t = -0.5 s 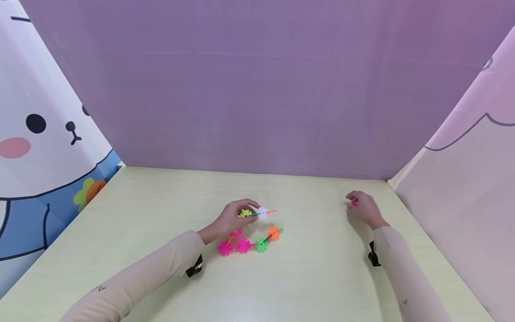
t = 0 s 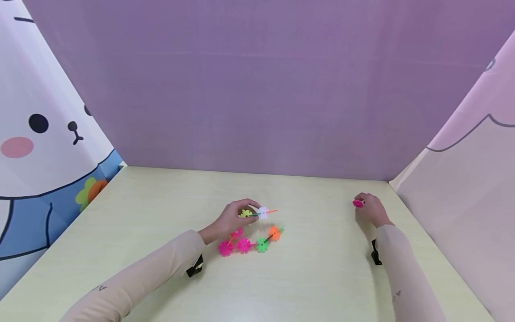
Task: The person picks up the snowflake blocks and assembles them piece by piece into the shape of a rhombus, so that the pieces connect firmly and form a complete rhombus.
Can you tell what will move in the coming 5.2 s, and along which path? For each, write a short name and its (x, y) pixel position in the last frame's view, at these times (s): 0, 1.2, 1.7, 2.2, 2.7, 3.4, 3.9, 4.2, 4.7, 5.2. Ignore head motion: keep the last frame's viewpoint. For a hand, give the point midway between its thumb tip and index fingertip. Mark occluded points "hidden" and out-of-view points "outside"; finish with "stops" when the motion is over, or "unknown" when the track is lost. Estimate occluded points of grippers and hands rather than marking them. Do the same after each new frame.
pink snowflake block: (358, 204) (358, 205) (353, 204) (340, 206) (317, 210) (289, 210) (281, 209) stops
right hand: (355, 204) (356, 205) (353, 202) (340, 204) (317, 209) (289, 208) (283, 207) stops

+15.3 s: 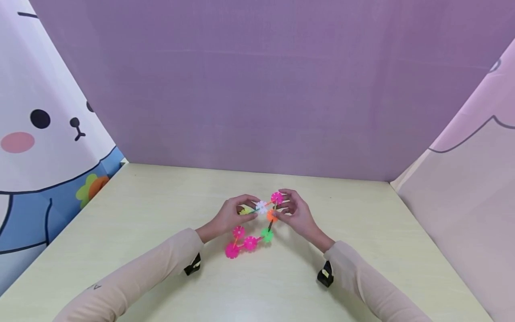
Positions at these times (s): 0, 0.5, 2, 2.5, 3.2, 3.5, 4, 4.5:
multicolored snowflake block assembly: (261, 207) (257, 201) (254, 197) (254, 199) (253, 203) (254, 207) stops
pink snowflake block: (277, 198) (271, 191) (264, 184) (263, 187) (262, 191) (261, 195) stops
left hand: (257, 209) (253, 203) (249, 199) (248, 203) (247, 207) (247, 210) (245, 210) (242, 214)
right hand: (274, 203) (272, 204) (268, 203) (267, 205) (267, 208) (267, 211) (271, 211) (271, 214)

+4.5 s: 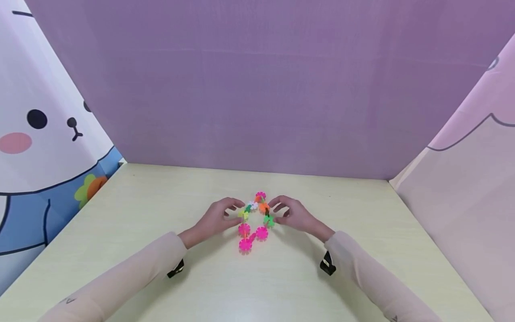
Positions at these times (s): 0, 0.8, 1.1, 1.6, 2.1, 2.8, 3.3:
left hand: (242, 213) (248, 244) (247, 247) (246, 248) (247, 247) stops
right hand: (270, 213) (261, 233) stops

